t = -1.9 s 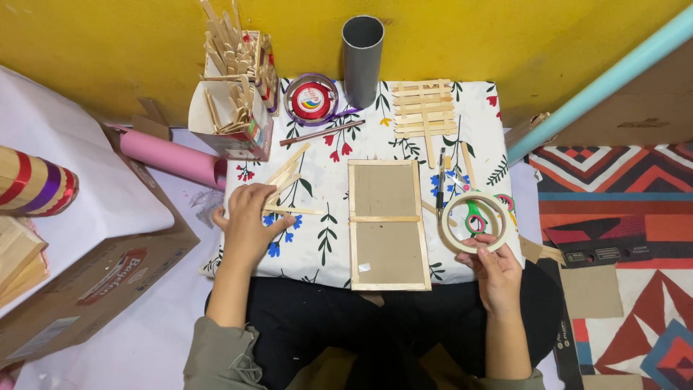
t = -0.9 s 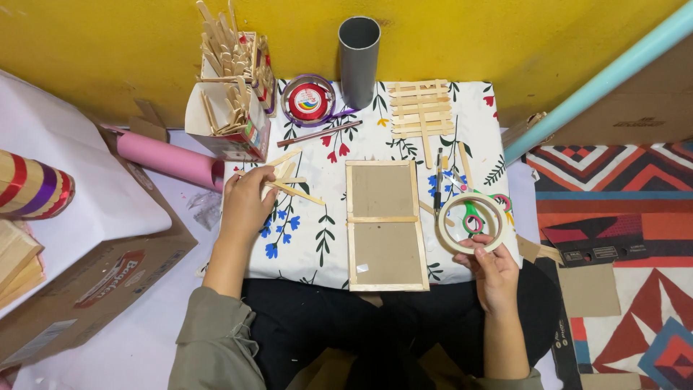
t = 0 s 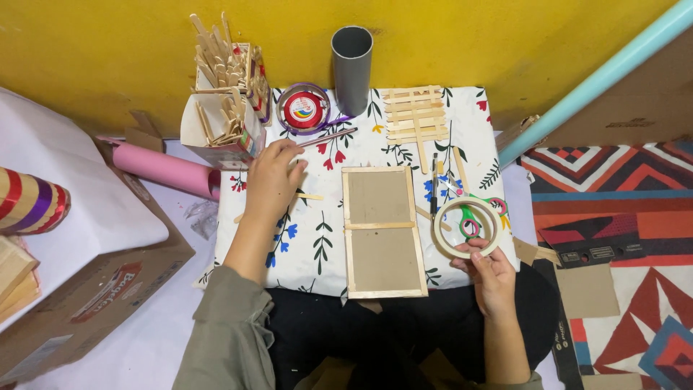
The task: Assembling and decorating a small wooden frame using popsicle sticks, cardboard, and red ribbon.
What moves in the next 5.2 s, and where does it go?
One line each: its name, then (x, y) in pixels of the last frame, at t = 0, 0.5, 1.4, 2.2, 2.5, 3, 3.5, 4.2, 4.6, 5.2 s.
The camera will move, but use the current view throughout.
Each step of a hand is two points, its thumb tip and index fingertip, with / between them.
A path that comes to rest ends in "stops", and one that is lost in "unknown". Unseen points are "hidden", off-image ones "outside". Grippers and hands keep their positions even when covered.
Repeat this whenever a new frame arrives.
white tape roll: (467, 226) (465, 231) (468, 233) (468, 233) (467, 233) (467, 234) (467, 234) (465, 226) (465, 153) (456, 154)
red ribbon spool: (303, 110) (303, 110) (312, 109) (312, 113) (311, 113) (311, 115) (314, 119) (319, 125) (323, 130) (390, 263)
left hand: (305, 163)/(303, 153) (320, 123)/(299, 97) (312, 128)/(303, 94) (310, 129)/(293, 104) (305, 135)/(291, 116) (311, 129)/(301, 109) (312, 135)/(299, 99) (303, 105)/(306, 83) (312, 130)/(314, 96) (387, 280)/(377, 232)
right hand: (477, 253)/(474, 240) (477, 256)/(471, 245) (479, 257)/(473, 245) (482, 257)/(475, 246) (483, 257)/(474, 247) (483, 257)/(474, 247) (483, 257)/(474, 246) (483, 251)/(473, 238) (482, 166)/(484, 153) (406, 267)/(405, 243)

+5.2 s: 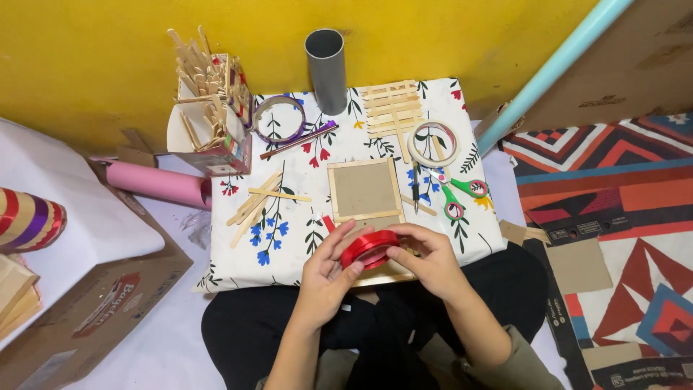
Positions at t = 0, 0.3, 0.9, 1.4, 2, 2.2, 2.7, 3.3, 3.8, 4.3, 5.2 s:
red ribbon spool: (370, 250) (384, 263) (445, 272) (463, 238) (496, 220) (476, 228) (448, 225) (457, 227) stops
left hand: (365, 264)/(354, 220) (363, 283)/(358, 261) (282, 259)/(294, 274) (229, 259)/(242, 273) (140, 297)/(153, 315) (131, 308)/(145, 319) (293, 289)/(306, 274) (345, 272)/(354, 258) (350, 275)/(360, 260) (306, 264)/(314, 247) (302, 229)/(306, 216)
right hand: (387, 254)/(384, 231) (407, 271)/(405, 253) (430, 279)/(435, 260) (455, 238)/(460, 223) (494, 215)/(499, 203) (472, 223)/(474, 207) (427, 245)/(429, 232) (380, 286)/(381, 281) (388, 287)/(388, 263) (428, 252)/(428, 245) (477, 177)/(479, 169)

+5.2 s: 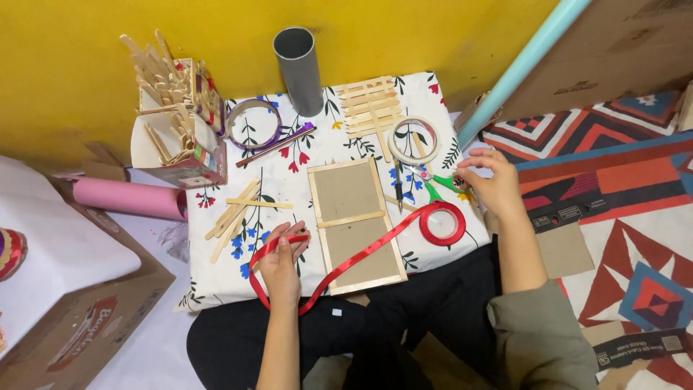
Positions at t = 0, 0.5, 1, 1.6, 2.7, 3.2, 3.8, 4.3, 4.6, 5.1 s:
green-handled scissors: (434, 182) (434, 182) (434, 182) (433, 182) (421, 269) (422, 279) (429, 279) (401, 324) (392, 320) (390, 326)
left hand: (282, 237)/(287, 223) (283, 237)/(288, 223) (283, 245)/(289, 229) (309, 268)/(308, 258) (381, 333)/(385, 332) (374, 300)/(374, 298) (367, 298)/(369, 295) (357, 291)/(359, 289) (361, 295)/(363, 293) (374, 308)/(378, 279)
right hand: (460, 172)/(461, 164) (432, 150)/(447, 141) (445, 193)/(450, 184) (450, 202)/(447, 179) (386, 286)/(401, 267) (386, 300)/(399, 280) (396, 292)/(408, 275) (383, 361)/(386, 322) (375, 360)/(380, 330) (384, 369)/(383, 343)

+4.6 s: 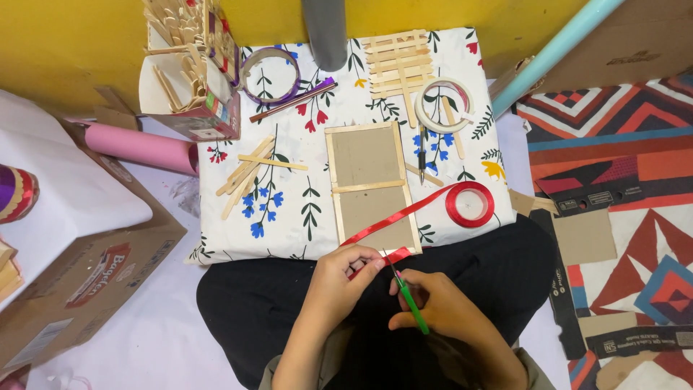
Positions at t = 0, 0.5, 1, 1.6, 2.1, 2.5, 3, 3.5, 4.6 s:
green-handled scissors: (406, 292) (404, 298) (409, 303) (417, 302) (417, 303) (418, 301) (419, 303) (415, 304) (424, 221)
left hand: (378, 265)/(380, 264) (391, 280)/(398, 251) (385, 270)/(387, 271) (399, 282)/(399, 282) (403, 280)/(404, 283) (402, 281)/(402, 285) (404, 282)/(404, 281) (399, 291)/(396, 290) (386, 261)/(388, 247)
right hand: (388, 330)/(394, 301) (397, 340)/(396, 314) (412, 343)/(399, 319) (459, 349)/(391, 322) (444, 359)/(390, 317) (452, 355)/(392, 317) (441, 344)/(409, 322) (451, 344)/(408, 324) (392, 247)/(405, 223)

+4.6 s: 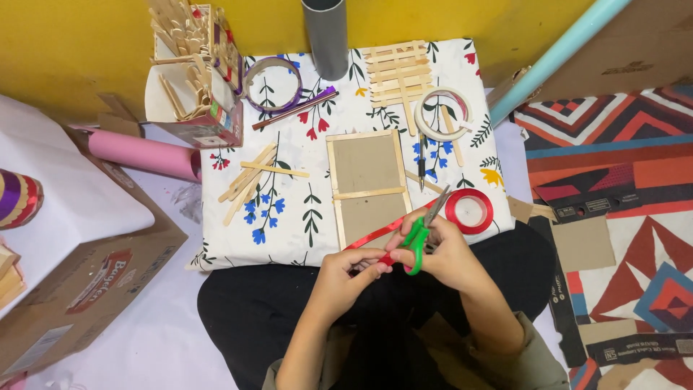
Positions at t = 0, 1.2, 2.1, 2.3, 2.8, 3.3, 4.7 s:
green-handled scissors: (422, 229) (464, 171) stops
left hand: (385, 268)/(387, 255) (366, 260)/(370, 250) (339, 274)/(341, 274) (332, 275)/(331, 284) (325, 278)/(326, 276) (375, 241)/(381, 261) (223, 258)/(241, 268)
right hand: (391, 254)/(403, 231) (484, 187)/(482, 158) (488, 237)/(487, 232) (467, 302)/(455, 291) (374, 240)/(381, 236) (399, 235)/(405, 199) (477, 212)/(467, 205)

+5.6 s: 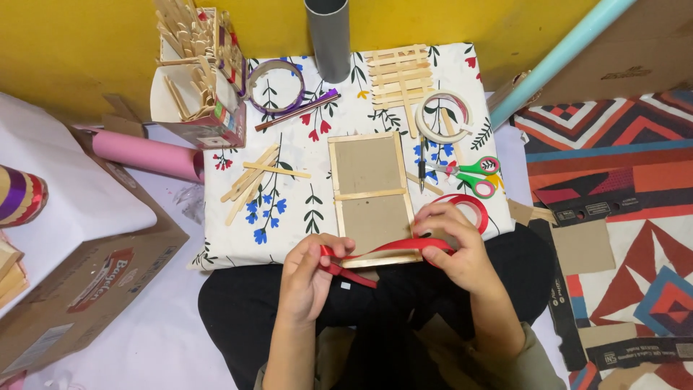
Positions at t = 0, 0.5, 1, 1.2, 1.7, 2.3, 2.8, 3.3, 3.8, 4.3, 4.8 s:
left hand: (314, 242)/(321, 263) (347, 254)/(346, 282) (335, 253)/(333, 266) (331, 250)/(335, 274) (342, 257)/(348, 271) (371, 264)/(379, 258) (374, 262)/(378, 252) (383, 270)/(389, 261) (370, 263)/(384, 255) (371, 248)/(387, 252) (377, 251)/(394, 250)
right hand: (418, 252)/(415, 235) (390, 275)/(389, 269) (420, 281)/(402, 267) (392, 262)/(362, 271) (429, 242)/(415, 269) (447, 245)/(424, 272) (394, 277)/(390, 275) (391, 271)/(400, 263) (405, 249)/(401, 245) (404, 251)/(400, 241) (389, 254)/(384, 251)

